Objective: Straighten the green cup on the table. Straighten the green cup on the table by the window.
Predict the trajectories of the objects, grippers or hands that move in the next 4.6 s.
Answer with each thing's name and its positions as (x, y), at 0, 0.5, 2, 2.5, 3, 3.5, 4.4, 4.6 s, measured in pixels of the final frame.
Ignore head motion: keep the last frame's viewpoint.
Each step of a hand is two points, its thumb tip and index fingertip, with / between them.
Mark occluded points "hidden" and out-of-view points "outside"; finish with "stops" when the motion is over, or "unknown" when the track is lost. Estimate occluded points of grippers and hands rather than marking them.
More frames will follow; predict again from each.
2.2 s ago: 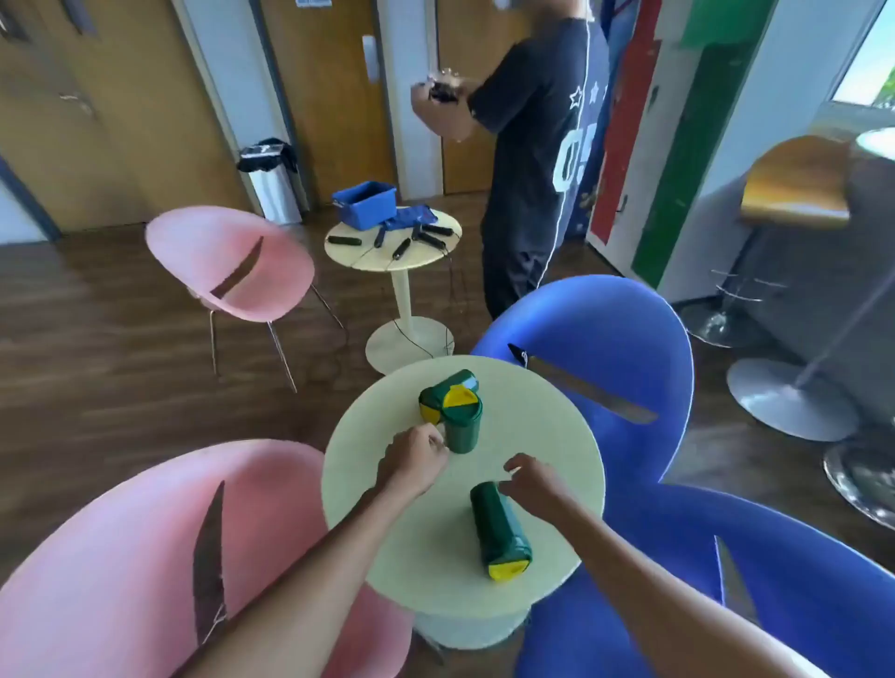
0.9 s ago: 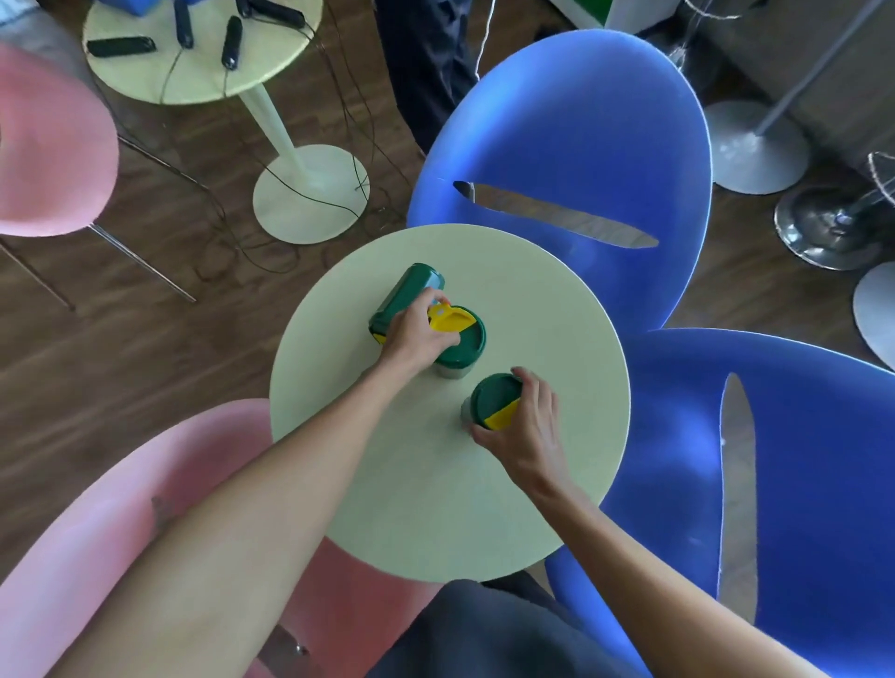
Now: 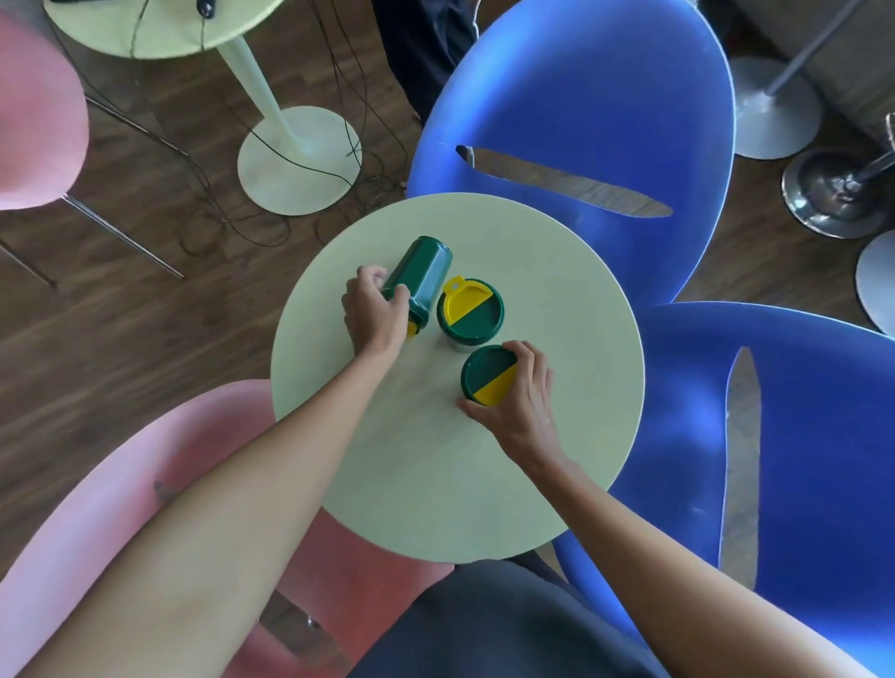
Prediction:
green cup with yellow lid flap: (417, 281) (413, 290) (419, 352) (419, 354) (418, 359) (418, 359) hidden hidden
left hand: (401, 286)/(385, 274) (432, 322)/(385, 300) (416, 358)/(409, 320) (420, 345)/(399, 312) (524, 441)/(532, 424) outside outside outside
right hand: (458, 403)/(504, 346) (459, 400)/(503, 345) (459, 408)/(498, 345) (458, 412)/(504, 343) (620, 468)/(618, 447) outside outside outside

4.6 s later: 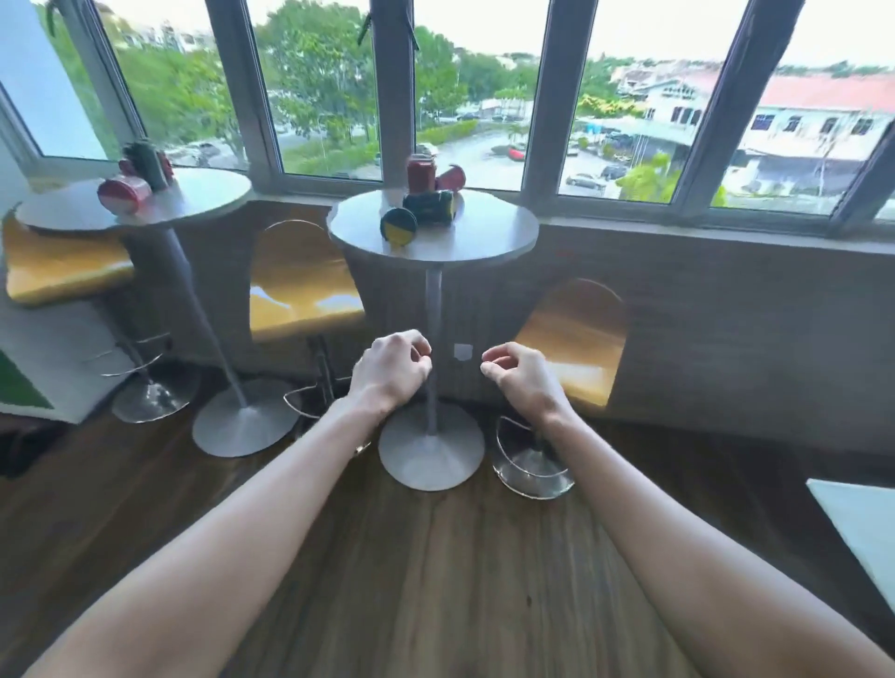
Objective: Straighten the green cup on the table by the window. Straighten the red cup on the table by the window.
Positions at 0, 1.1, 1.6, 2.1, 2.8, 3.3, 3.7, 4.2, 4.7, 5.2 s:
green cup with yellow lid flap: (399, 225) (400, 215) (404, 214) (403, 195) (407, 198) stops
green cup with yellow lid flap: (429, 207) (429, 207) (431, 205) (441, 210) (447, 200) (448, 207) stops
left hand: (425, 359)/(430, 353) (369, 229)/(407, 204) (394, 231)/(411, 199) (398, 204)/(402, 187) (414, 211)/(402, 195) (415, 212)/(404, 199) (413, 209)/(405, 195) (408, 154)/(405, 159) (420, 166)/(421, 165) (409, 161)/(418, 163)
right hand: (485, 365)/(481, 362) (434, 199)/(458, 196) (434, 201)/(450, 201) (426, 203)/(456, 207) (434, 197)/(458, 194) (441, 204)/(456, 173) (436, 190)/(450, 176) (442, 176)/(444, 176) stops

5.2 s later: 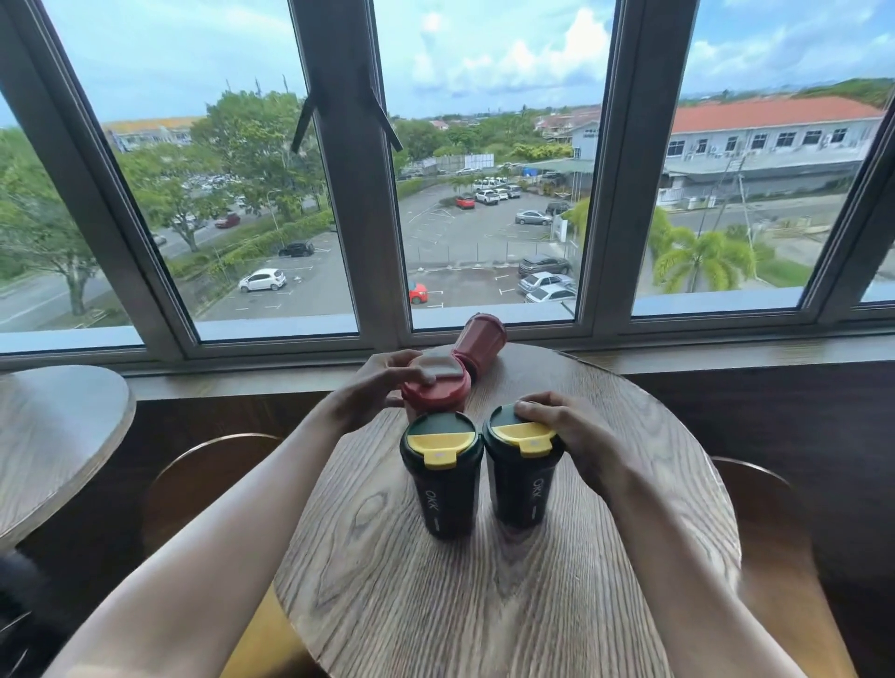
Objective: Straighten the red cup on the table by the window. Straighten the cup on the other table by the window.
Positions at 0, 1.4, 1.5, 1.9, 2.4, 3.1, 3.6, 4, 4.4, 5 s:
red cup with white lid flap: (478, 344) (471, 353) (473, 352) (502, 352) (515, 372) (514, 380) (505, 383) (497, 395) (497, 395) hidden
left hand: (434, 384)/(446, 367) (435, 392)/(437, 373) (433, 393)/(436, 372) (436, 390)/(440, 373) (437, 391)/(441, 371) (434, 392)/(440, 373) (437, 392)/(443, 370) (432, 376)/(432, 367) (275, 387)/(279, 380) outside
right hand: (512, 410)/(512, 411) (468, 335)/(497, 336) (469, 333)/(503, 332) (484, 353)/(523, 320) (493, 394)/(528, 362) (513, 368)/(516, 367) (503, 381)/(508, 376) (495, 362)/(501, 346) (354, 335)/(351, 316) outside

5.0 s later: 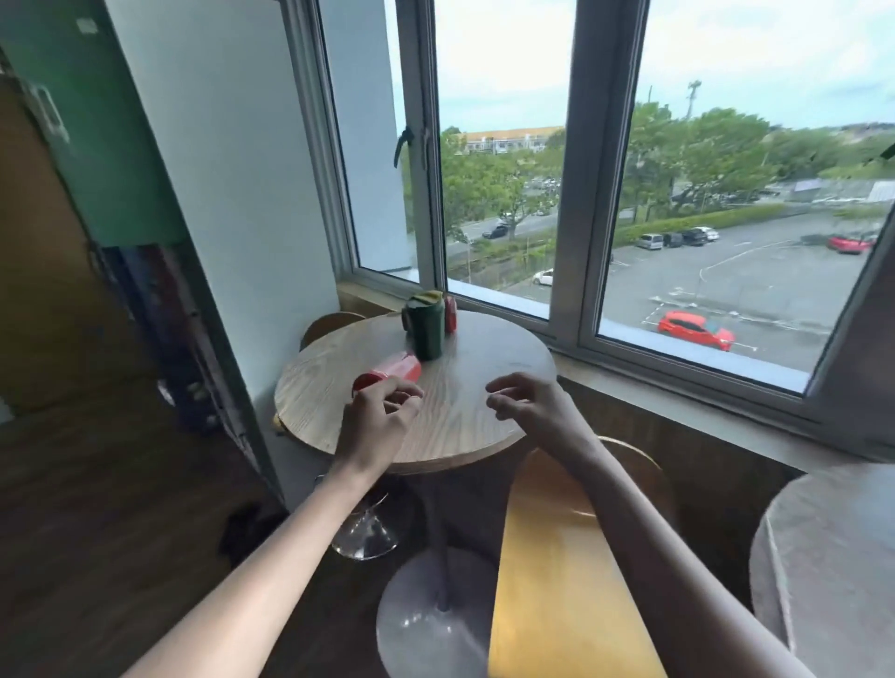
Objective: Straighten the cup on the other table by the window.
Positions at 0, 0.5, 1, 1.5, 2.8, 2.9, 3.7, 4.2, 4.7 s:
red cup with white lid flap: (449, 315) (449, 315) (443, 322) (467, 335) (430, 359) (428, 360) (433, 354) stops
red cup with white lid flap: (390, 376) (390, 376) (390, 376) (390, 376) (390, 376) (390, 376) (390, 376) (396, 359) (413, 346)
left hand: (415, 402)/(424, 401) (354, 345)/(361, 345) (399, 308)/(403, 305) (435, 321)/(440, 313) (386, 346)/(382, 313) (385, 348)/(381, 314) (385, 348)/(384, 325) stops
right hand: (492, 401)/(488, 395) (415, 341)/(416, 337) (421, 297)/(446, 293) (416, 300)/(436, 304) (420, 302)/(433, 304) (422, 303)/(429, 303) (343, 358)/(396, 360) (353, 361)/(396, 338) (375, 316)/(427, 324)

